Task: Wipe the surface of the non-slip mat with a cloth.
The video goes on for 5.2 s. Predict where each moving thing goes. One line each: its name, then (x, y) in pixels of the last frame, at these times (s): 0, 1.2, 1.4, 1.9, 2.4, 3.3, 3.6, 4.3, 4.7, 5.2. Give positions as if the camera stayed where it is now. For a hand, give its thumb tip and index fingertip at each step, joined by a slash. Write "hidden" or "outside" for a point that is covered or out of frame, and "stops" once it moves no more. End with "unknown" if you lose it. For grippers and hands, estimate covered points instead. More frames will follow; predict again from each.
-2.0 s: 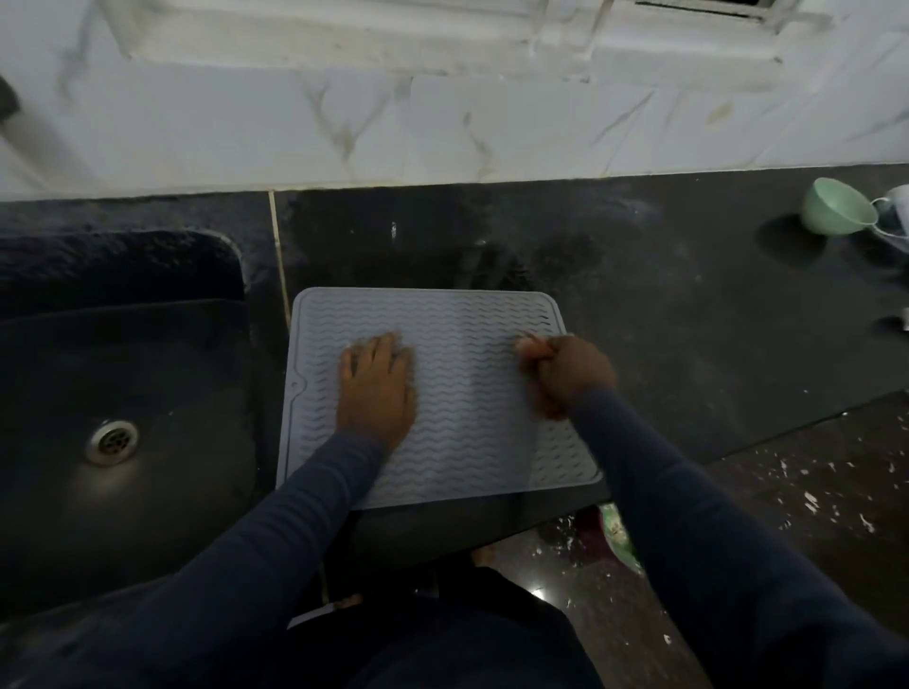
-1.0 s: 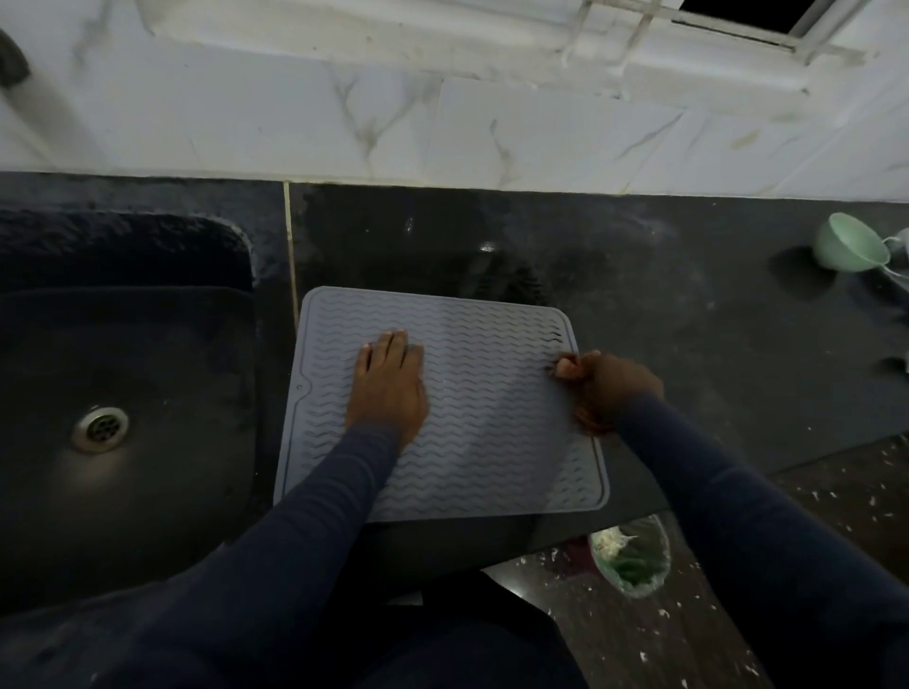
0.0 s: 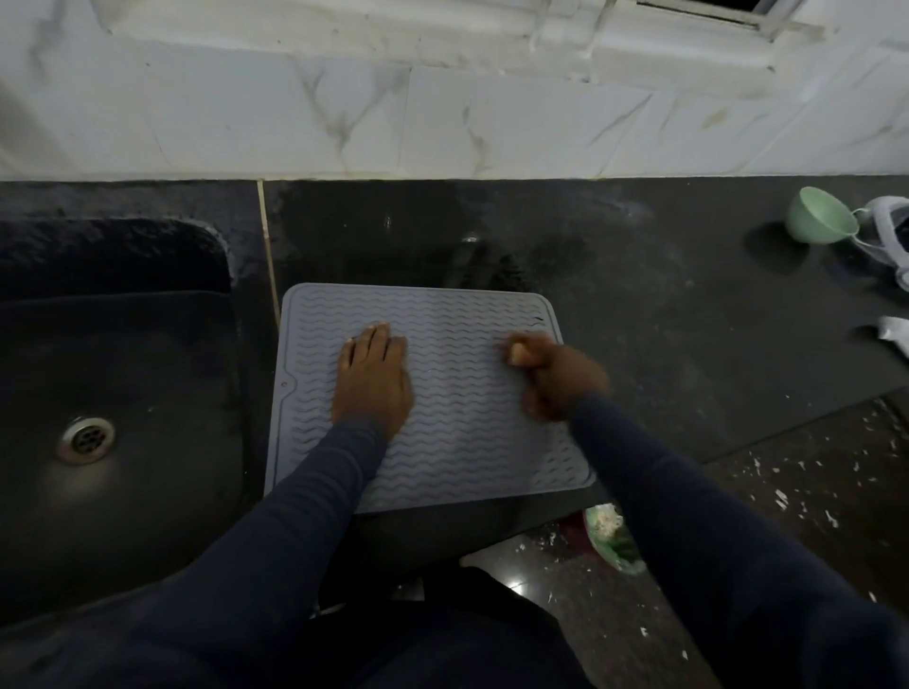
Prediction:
orange checked cloth: (530, 369) (553, 353) (438, 339) (482, 312) (520, 317) (457, 324) (538, 303) (441, 321) (469, 292) (510, 300)
right hand: (518, 371)/(518, 359) (559, 352)/(563, 347) (427, 331)/(432, 329) (473, 307)/(474, 297) (520, 312)/(518, 304) (466, 351)/(463, 333) (523, 321)/(532, 320) (444, 327)/(444, 315) (470, 291)/(457, 293) (502, 287)/(505, 290)

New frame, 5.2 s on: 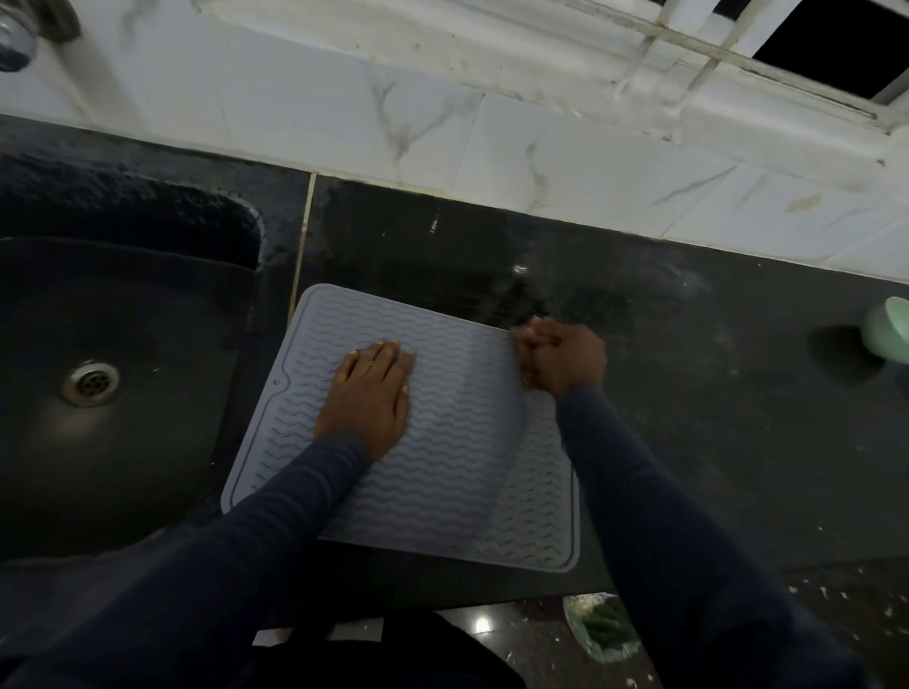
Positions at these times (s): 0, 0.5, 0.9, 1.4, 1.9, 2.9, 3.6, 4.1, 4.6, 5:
orange checked cloth: (530, 349) (553, 366) (438, 338) (443, 300) (534, 346) (552, 350) (595, 345) (568, 365) (585, 405) (580, 386)
left hand: (405, 384)/(407, 350) (404, 382)/(403, 344) (408, 384)/(404, 351) (407, 382)/(404, 349) (404, 381)/(403, 350) (408, 385)/(401, 352) (564, 387)/(564, 351) stops
right hand: (524, 335)/(527, 337) (551, 362)/(548, 357) (454, 344)/(436, 315) (442, 311)/(445, 274) (529, 350)/(529, 341) (548, 362)/(535, 348) (587, 349)/(600, 336) (568, 369)/(567, 354) (603, 409)/(589, 397) (577, 397)/(577, 379)

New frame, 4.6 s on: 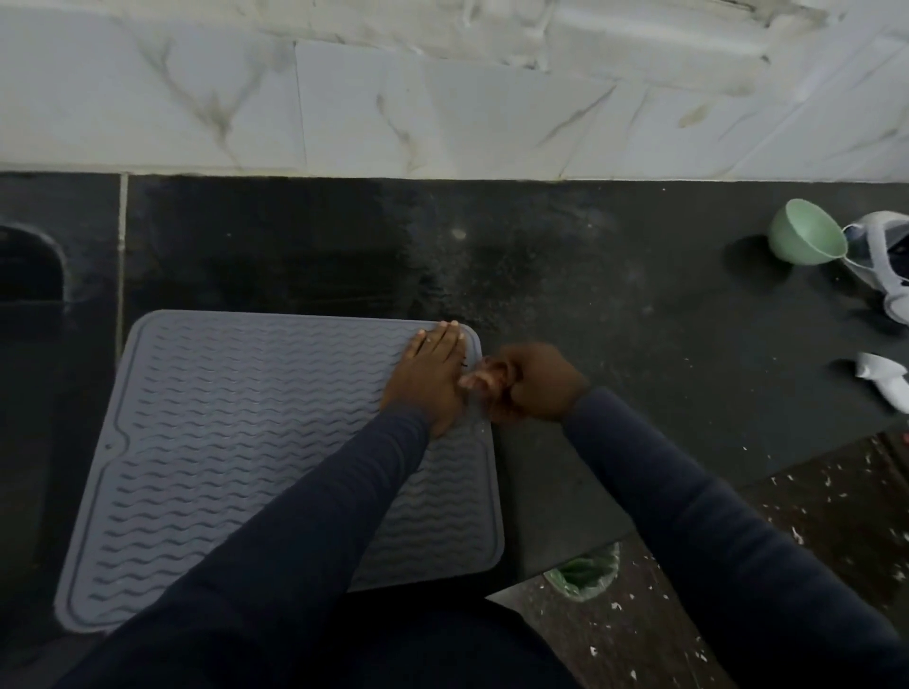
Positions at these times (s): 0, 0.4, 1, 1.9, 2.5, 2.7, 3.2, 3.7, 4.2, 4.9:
orange checked cloth: (489, 385) (483, 364) (475, 352) (486, 444) (486, 520) (488, 558) (474, 569) (265, 584) (418, 572) (475, 493)
left hand: (470, 372)/(462, 327) (467, 370)/(462, 325) (465, 374)/(465, 327) (464, 415)/(462, 368) (459, 485)/(462, 433) (455, 482)/(460, 432) (379, 515)/(386, 464) (265, 469)/(281, 437) (290, 492)/(310, 446) (298, 497)/(313, 459)
right hand: (508, 387)/(492, 375) (480, 378)/(480, 356) (473, 369)/(478, 351) (491, 461)/(488, 449) (503, 544)/(488, 517) (500, 581)/(485, 551) (458, 587)/(467, 540) (277, 617)/(277, 551) (415, 594)/(427, 560) (467, 505)/(473, 472)

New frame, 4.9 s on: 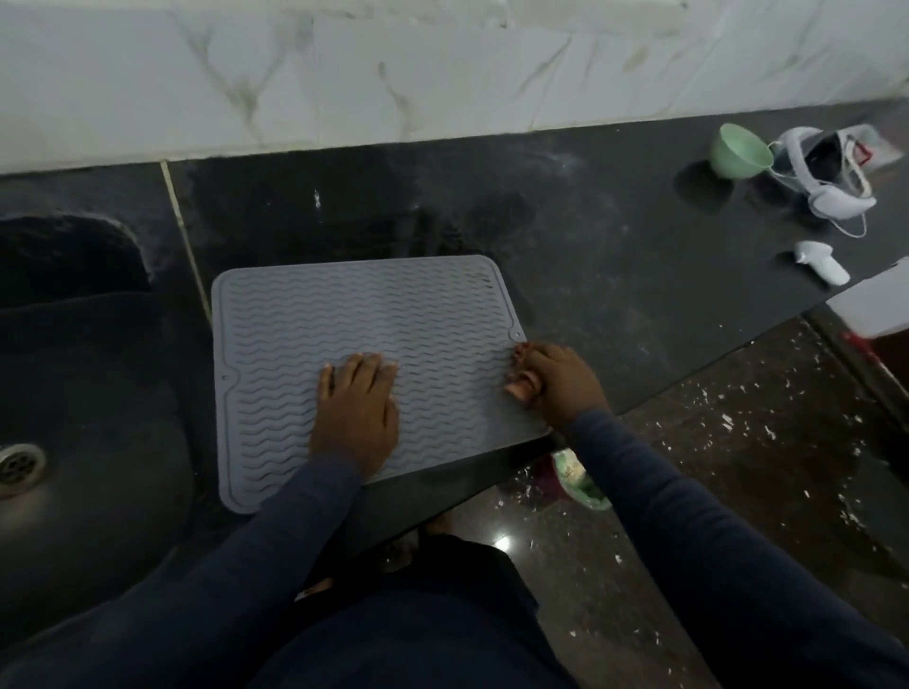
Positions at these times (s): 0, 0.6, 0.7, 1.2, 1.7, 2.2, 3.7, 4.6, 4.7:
orange checked cloth: (524, 378) (516, 395) (471, 378) (338, 434) (323, 422) (404, 439) (291, 484) (433, 447) (378, 459)
left hand: (388, 398)/(387, 374) (391, 394)/(392, 373) (394, 377)/(394, 366) (357, 417)/(342, 399) (336, 435)/(299, 415) (417, 448)/(396, 419) (306, 482)/(277, 490) (443, 453)/(411, 443) (392, 465)/(357, 457)
right hand: (520, 387)/(518, 364) (511, 416)/(493, 385) (470, 396)/(457, 351) (358, 423)/(319, 413) (386, 368)/(373, 368) (389, 355)/(379, 350) (389, 372)/(377, 359) (397, 375)/(384, 364) (396, 375)/(383, 363)

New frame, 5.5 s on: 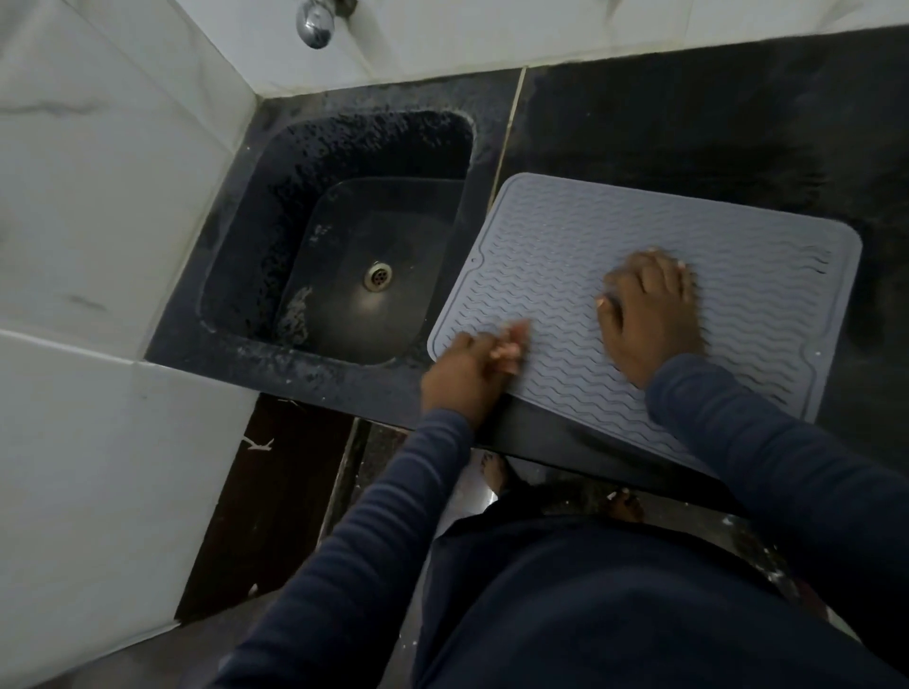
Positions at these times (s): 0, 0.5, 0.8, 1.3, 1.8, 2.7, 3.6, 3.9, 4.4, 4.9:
orange checked cloth: (507, 351) (560, 373) (469, 329) (449, 316) (469, 307) (575, 326) (511, 287) (567, 291) (479, 264) (481, 260)
left hand: (506, 363)/(494, 340) (558, 385)/(546, 355) (473, 336)/(458, 320) (451, 320)/(433, 313) (469, 311)/(453, 299) (581, 330)/(567, 314) (518, 289)/(499, 286) (575, 290)/(557, 289) (481, 268)/(464, 268) (483, 262)/(468, 264)
right hand: (607, 302)/(614, 286) (625, 296)/(616, 283) (624, 299)/(615, 283) (626, 299)/(615, 284) (628, 301)/(615, 280) (628, 280)/(618, 277) (602, 293)/(613, 279) (612, 281)/(621, 271) (635, 253)/(664, 236) (661, 243)/(662, 236)

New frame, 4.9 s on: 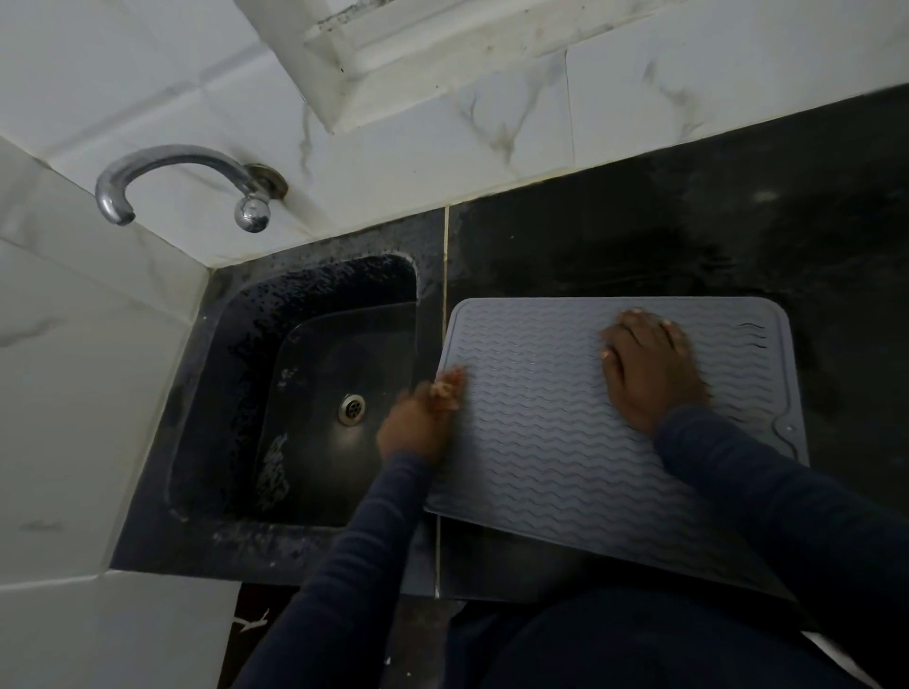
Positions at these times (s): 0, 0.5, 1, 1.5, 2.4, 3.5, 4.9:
orange checked cloth: (447, 391) (545, 393) (602, 392) (489, 365) (575, 360) (609, 369) (492, 342)
left hand: (450, 394)/(436, 395) (554, 386)/(532, 383) (607, 403)/(588, 380) (503, 366)/(482, 370) (579, 367)/(559, 346) (613, 375)/(601, 354) (498, 346)/(483, 346)
right hand: (610, 348)/(610, 335) (618, 352)/(609, 331) (607, 365)/(607, 327) (620, 353)/(608, 319) (620, 329)/(614, 303) (607, 330)/(607, 307) (621, 329)/(609, 288)

